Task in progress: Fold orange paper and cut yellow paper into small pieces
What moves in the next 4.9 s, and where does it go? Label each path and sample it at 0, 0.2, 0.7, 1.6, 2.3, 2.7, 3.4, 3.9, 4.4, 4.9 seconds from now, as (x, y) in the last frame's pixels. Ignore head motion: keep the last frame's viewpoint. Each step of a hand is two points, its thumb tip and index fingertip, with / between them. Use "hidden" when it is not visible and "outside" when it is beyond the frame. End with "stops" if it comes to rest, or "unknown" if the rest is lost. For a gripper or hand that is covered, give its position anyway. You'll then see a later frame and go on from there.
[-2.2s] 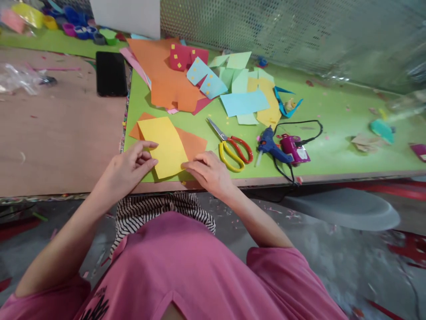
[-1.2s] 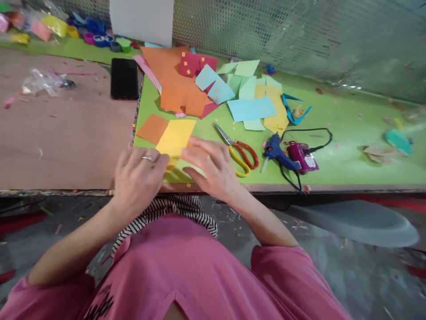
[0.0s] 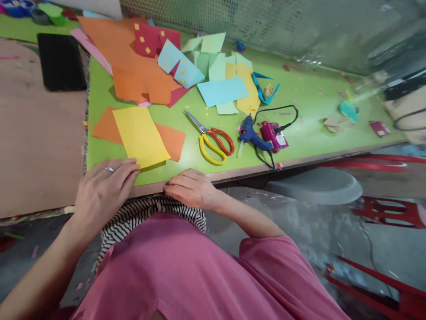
tiny yellow paper square: (187, 136) (192, 125) (205, 102) hidden hidden hidden hidden hidden hidden hidden
left hand: (136, 172)/(139, 169) (136, 172)/(140, 169) (137, 171)/(141, 168) (138, 168)/(146, 164) (138, 160)/(137, 163) (138, 160)/(137, 167) (136, 159)/(135, 165) (141, 173)/(150, 156) (171, 193)/(164, 162) (170, 192)/(164, 162)
right hand: (166, 192)/(165, 192) (177, 164)/(177, 166) (205, 104)/(203, 107) (164, 160)/(162, 155) (157, 151)/(163, 153) (158, 154)/(163, 155) stops

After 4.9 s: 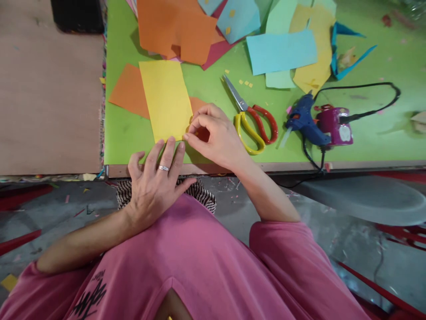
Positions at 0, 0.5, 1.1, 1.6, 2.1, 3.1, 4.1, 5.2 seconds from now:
left hand: (191, 177)/(189, 143) (197, 178)/(185, 138) (194, 178)/(183, 137) (170, 177)/(157, 140) (180, 173)/(170, 135) (186, 175)/(178, 140) (188, 177)/(182, 138) (188, 175)/(186, 143)
right hand: (186, 133)/(187, 136) (196, 131)/(194, 132) (198, 152)/(184, 136) (198, 152)/(182, 138) (200, 147)/(189, 137) (204, 147)/(191, 134) (189, 139)/(192, 142) (202, 151)/(186, 141)

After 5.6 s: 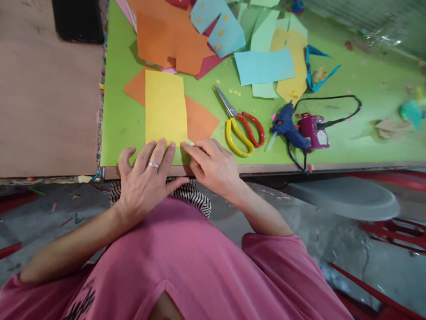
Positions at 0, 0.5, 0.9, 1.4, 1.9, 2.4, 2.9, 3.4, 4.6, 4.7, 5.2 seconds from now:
yellow paper sheet: (166, 108) (166, 108) (165, 108) (165, 108) (165, 108) (166, 109) (168, 111) (172, 115) (137, 163) (147, 143) (133, 145)
scissors with red and yellow handles: (238, 119) (238, 119) (238, 119) (238, 119) (238, 119) (238, 119) (238, 119) (235, 122) (282, 78) (294, 82) (220, 123)
left hand: (184, 177)/(176, 142) (178, 176)/(168, 140) (176, 178)/(169, 143) (169, 179)/(159, 141) (181, 182)/(172, 141) (187, 179)/(181, 142) (165, 176)/(158, 141) (169, 147)/(165, 145) (173, 128)/(184, 112) unknown
right hand: (194, 154)/(182, 143) (194, 154)/(181, 144) (195, 154)/(182, 144) (195, 154)/(182, 143) (193, 155)/(181, 143) (192, 159)/(181, 143) (196, 159)/(187, 148) (246, 141)/(244, 123) (190, 154)/(225, 126) (192, 122)/(232, 111) (164, 155)/(197, 134)

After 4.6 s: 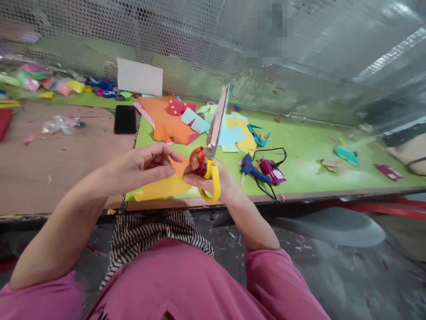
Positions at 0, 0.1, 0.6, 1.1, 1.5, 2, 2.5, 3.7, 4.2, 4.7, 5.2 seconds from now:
yellow paper sheet: (160, 185) (163, 177) (154, 181) (178, 147) (172, 150) (150, 147) (138, 159) (135, 167) (136, 168) (149, 159) (157, 181)
scissors with red and yellow handles: (211, 153) (217, 153) (197, 168) (225, 157) (215, 161) (193, 176) (185, 213) (184, 202) (186, 203) (187, 205) (197, 190)
left hand: (175, 170)/(179, 165) (170, 157)/(173, 155) (171, 164)/(165, 168) (186, 208)/(186, 191) (169, 171)/(181, 161) (157, 152)/(154, 159) (151, 166)/(158, 182) (160, 170)/(165, 182) (163, 171)/(167, 185) (162, 173)/(180, 165) (165, 173)/(164, 165)
right hand: (181, 178)/(197, 169) (181, 168)/(199, 163) (170, 184)/(186, 175) (192, 161)/(205, 162) (183, 170)/(195, 169) (173, 202)/(181, 185) (180, 250)/(172, 213) (192, 231)/(168, 212) (194, 230)/(169, 213) (194, 234)/(171, 214) (200, 208)/(188, 203)

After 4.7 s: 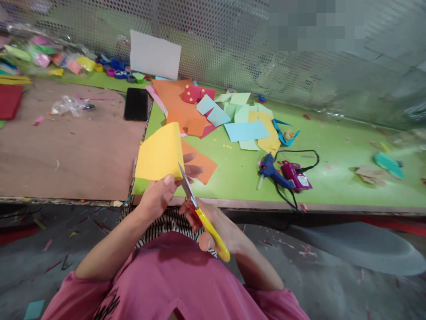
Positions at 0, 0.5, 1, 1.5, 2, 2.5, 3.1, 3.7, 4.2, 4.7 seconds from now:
yellow paper sheet: (160, 154) (167, 177) (167, 182) (167, 185) (168, 187) (165, 200) (158, 207) (161, 205) (156, 218) (156, 217)
scissors with red and yellow handles: (198, 210) (211, 193) (227, 193) (237, 194) (234, 198) (231, 203) (230, 209) stops
left hand: (174, 174)/(194, 163) (176, 169)/(175, 160) (185, 163)/(177, 159) (169, 159)/(170, 144) (173, 173)/(164, 162) (173, 180)/(166, 174) (168, 189)/(167, 185) stops
right hand: (208, 251)/(180, 215) (215, 218)/(199, 205) (225, 216)/(215, 202) (225, 220)/(226, 198) (226, 231)/(229, 204) (219, 235)/(231, 207) (219, 240)/(227, 209) (219, 239)/(228, 208) (219, 243)/(235, 213) (218, 239)/(237, 215)

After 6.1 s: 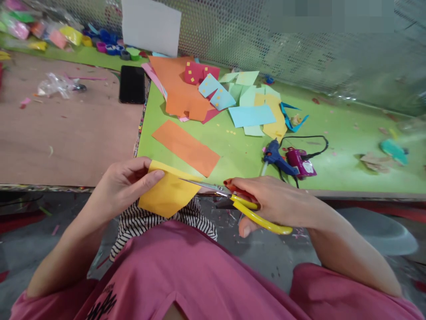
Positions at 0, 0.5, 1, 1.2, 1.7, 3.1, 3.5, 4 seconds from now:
yellow paper sheet: (168, 191) (170, 193) (172, 197) (170, 203) (170, 203) (173, 204) (173, 198) (178, 205)
scissors with red and yellow handles: (234, 196) (233, 196) (232, 197) (232, 198) (228, 198) (224, 197) stops
left hand: (163, 173)/(161, 181) (163, 173)/(157, 183) (167, 175)/(159, 188) (167, 176)/(161, 187) (172, 178)/(162, 191) (170, 177)/(167, 187) stops
right hand: (222, 227)/(242, 202) (224, 226)/(243, 204) (221, 228)/(242, 204) (221, 225)/(242, 206) (217, 229)/(239, 205) (213, 230)/(233, 203) (210, 223)/(230, 203) (210, 227)/(228, 203)

